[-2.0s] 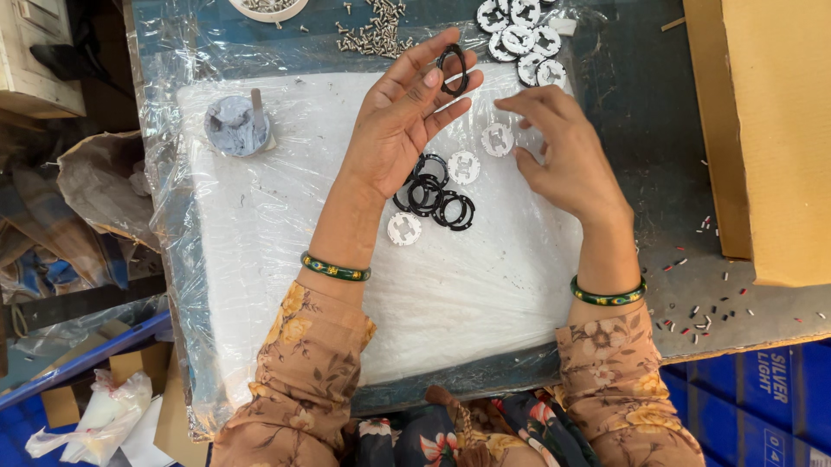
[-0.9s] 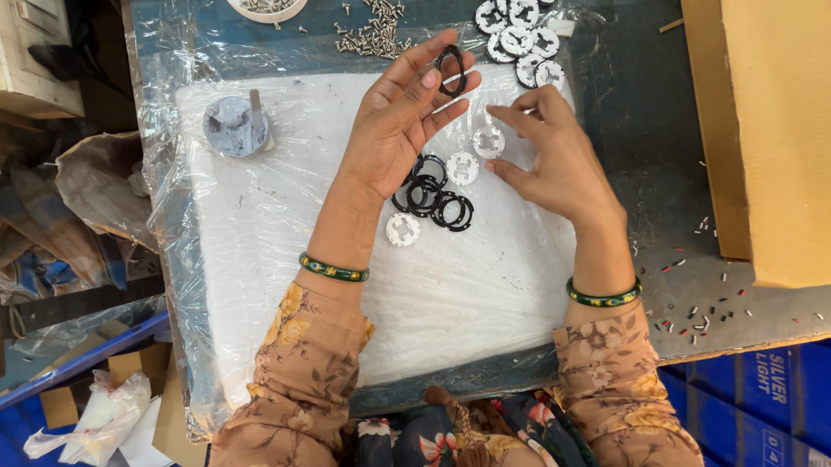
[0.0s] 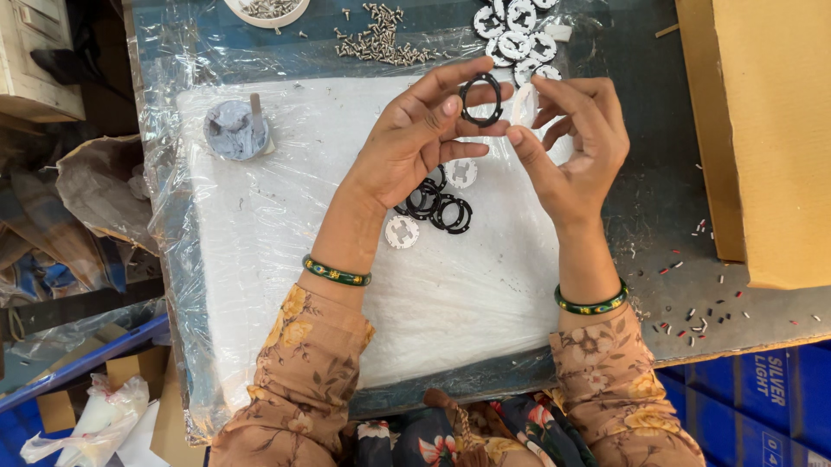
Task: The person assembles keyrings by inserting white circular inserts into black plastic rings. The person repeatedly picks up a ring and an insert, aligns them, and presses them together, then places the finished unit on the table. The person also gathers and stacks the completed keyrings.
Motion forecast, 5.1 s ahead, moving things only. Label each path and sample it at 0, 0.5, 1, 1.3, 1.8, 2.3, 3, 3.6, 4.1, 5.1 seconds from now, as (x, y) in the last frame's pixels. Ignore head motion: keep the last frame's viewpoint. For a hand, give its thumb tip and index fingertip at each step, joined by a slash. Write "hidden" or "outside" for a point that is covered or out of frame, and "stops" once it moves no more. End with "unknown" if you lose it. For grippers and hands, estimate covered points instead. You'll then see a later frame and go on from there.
black plastic ring: (482, 100) (479, 118) (487, 128) (488, 128) (487, 132) (487, 131) (489, 132) (488, 116) (489, 114) (499, 100)
white circular insert: (523, 106) (501, 124) (494, 131) (493, 133) (490, 135) (489, 134) (492, 135) (489, 120) (490, 118) (499, 102)
left hand: (456, 101)/(485, 64) (454, 94)/(499, 98) (469, 105)/(504, 106) (471, 108)/(503, 108) (472, 120)/(503, 109) (477, 121)/(503, 105) (473, 122)/(503, 106) (492, 123)/(500, 103) (479, 126)/(492, 102) (486, 119)/(487, 104)
right hand: (503, 129)/(537, 80) (476, 151)/(510, 95) (476, 154)/(501, 102) (476, 151)/(499, 106) (478, 152)/(494, 110) (481, 143)/(489, 108) (495, 150)/(496, 110) (492, 134)/(490, 95) (498, 124)/(507, 104) (519, 103)/(521, 97)

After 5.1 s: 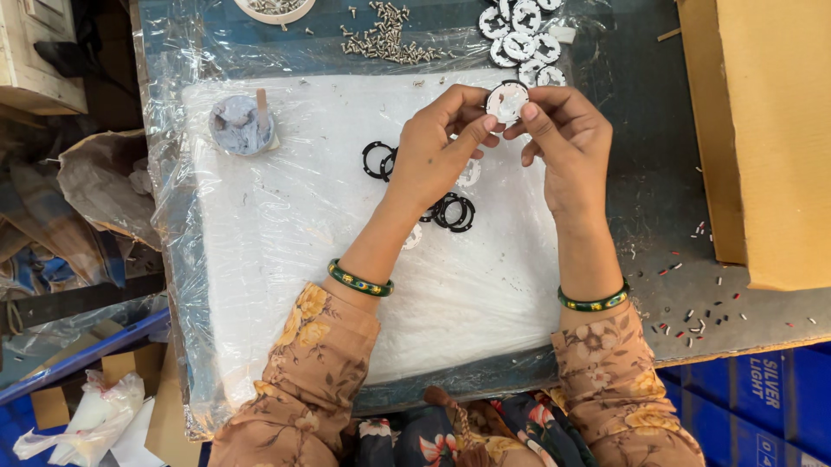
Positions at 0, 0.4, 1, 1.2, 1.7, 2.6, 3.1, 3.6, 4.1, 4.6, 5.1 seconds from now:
black plastic ring: (506, 101) (507, 98) (506, 103) (505, 103) (499, 109) (498, 108) (526, 107) (531, 82) stops
white circular insert: (506, 104) (507, 100) (506, 106) (505, 105) (499, 111) (498, 108) (526, 107) (531, 82) stops
black plastic ring: hidden hidden hidden hidden hidden hidden (440, 175) (440, 175) (444, 178) (463, 122) (504, 127)
white circular insert: (470, 173) (470, 173) (470, 173) (470, 173) (470, 173) (470, 173) (470, 173) (470, 173) (480, 179) (501, 144) (519, 144)
left hand: (493, 121)/(494, 106) (492, 113)/(490, 96) (493, 117)/(490, 105) (492, 111)/(490, 90) (486, 106)/(476, 110) (488, 109)/(479, 106) (468, 94)/(452, 84) (462, 96)/(454, 86) (441, 174)/(432, 155) (458, 108)/(454, 96) (489, 143)/(495, 100)
right hand: (526, 105)/(527, 98) (518, 110)/(516, 104) (516, 117)/(524, 103) (515, 115)/(520, 101) (515, 116)/(515, 103) (491, 131)/(506, 100) (526, 125)/(535, 98) (554, 106)/(566, 86) (477, 204)/(468, 165) (490, 169)/(502, 121) (521, 168)/(516, 126)

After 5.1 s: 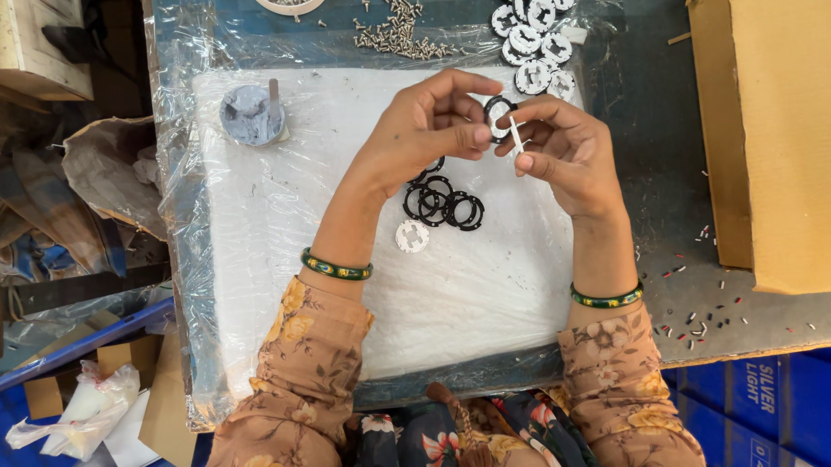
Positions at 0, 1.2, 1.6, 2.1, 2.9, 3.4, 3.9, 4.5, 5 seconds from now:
black plastic ring: (501, 119) (471, 92) (474, 93) (444, 59) (475, 90) (501, 118) (508, 125) (510, 126) (500, 116)
white circular insert: (515, 136) (506, 114) (508, 115) (493, 142) (508, 124) (520, 111) (513, 126) (514, 129) (503, 117)
left hand: (486, 136)/(494, 93) (462, 105)/(471, 62) (463, 105)/(473, 62) (434, 66)/(433, 33) (451, 108)/(478, 51) (495, 140)/(509, 89) (496, 149)/(507, 98) (497, 148)/(510, 97) (491, 127)/(505, 97)
right hand: (518, 162)/(514, 120) (489, 139)/(516, 88) (487, 144)/(517, 93) (483, 170)/(507, 120) (491, 158)/(490, 118) (503, 137)/(531, 91) (495, 152)/(521, 108) (494, 154)/(520, 109) (490, 124)/(508, 99)

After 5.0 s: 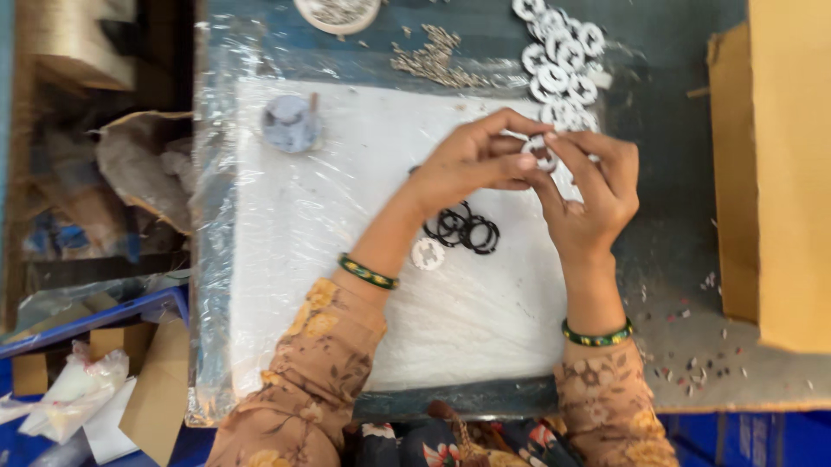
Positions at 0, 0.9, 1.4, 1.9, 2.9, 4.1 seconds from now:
black plastic ring: (539, 153) (521, 154) (540, 140) (535, 142) (549, 131) (578, 111)
white circular insert: (540, 154) (522, 158) (539, 141) (535, 143) (549, 131) (578, 111)
white circular insert: (427, 253) (427, 253) (427, 253) (427, 253) (427, 253) (464, 234)
left hand: (528, 163)/(543, 136) (522, 155)/(527, 137) (528, 154)/(531, 124) (528, 153)/(527, 134) (523, 144)/(520, 120) (461, 170)/(460, 161)
right hand: (526, 160)/(548, 139) (533, 151)/(539, 148) (552, 136)/(551, 135) (550, 138)/(546, 135) (563, 143)/(566, 135) (470, 234)/(478, 222)

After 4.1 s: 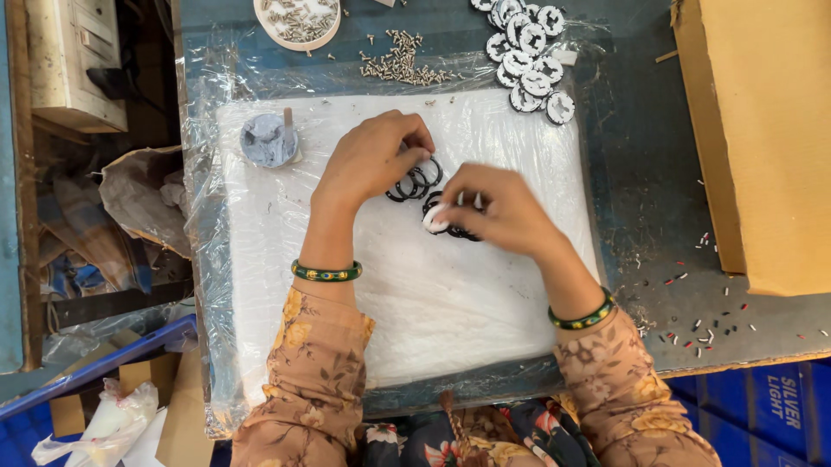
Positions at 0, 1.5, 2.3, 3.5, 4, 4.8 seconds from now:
black plastic ring: (426, 171) (440, 132) (447, 115) (442, 101) (425, 92) (415, 75)
white circular insert: (436, 218) (488, 150) (484, 154) hidden (474, 144) (485, 138)
left hand: (425, 157)/(423, 149) (456, 148)/(445, 113) (457, 131)/(450, 99) (451, 117)/(444, 87) (423, 97)/(424, 71) (394, 76)/(414, 48)
right hand: (441, 217)/(448, 204) (492, 165)/(494, 131) (525, 150)/(510, 135) (487, 167)/(451, 143) (462, 167)/(483, 128) (473, 159)/(487, 112)

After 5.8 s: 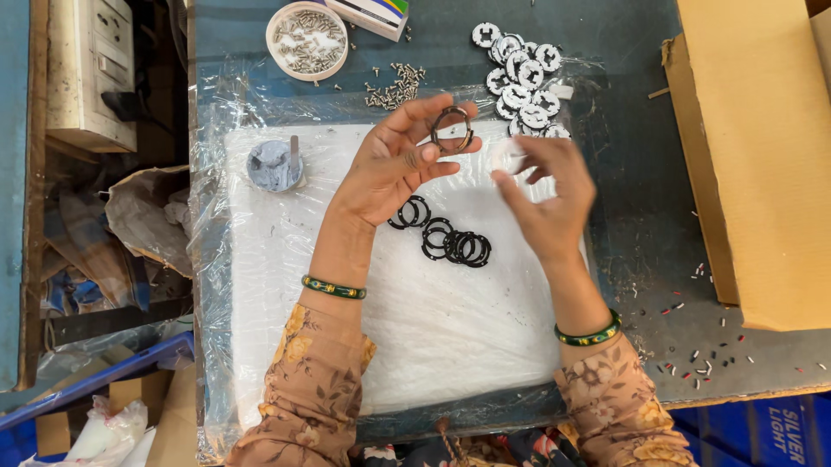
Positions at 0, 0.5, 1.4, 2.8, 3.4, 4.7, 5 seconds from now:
black plastic ring: (451, 130) (473, 153) (488, 181) (491, 154) (496, 159) (489, 146) (496, 150)
white circular insert: (505, 157) (517, 164) (492, 185) (493, 158) (495, 164) (489, 147) (496, 152)
left hand: (437, 150)/(448, 99) (453, 160)/(479, 124) (475, 177)/(497, 160) (487, 158)/(497, 147) (486, 166)/(493, 148) (484, 158)/(479, 150) (487, 159)/(482, 150)
right hand: (494, 175)/(518, 140) (498, 189)/(536, 151) (474, 204)/(504, 164) (490, 173)/(512, 140) (504, 161)/(515, 157) (498, 160)/(502, 149) (503, 157)/(508, 146)

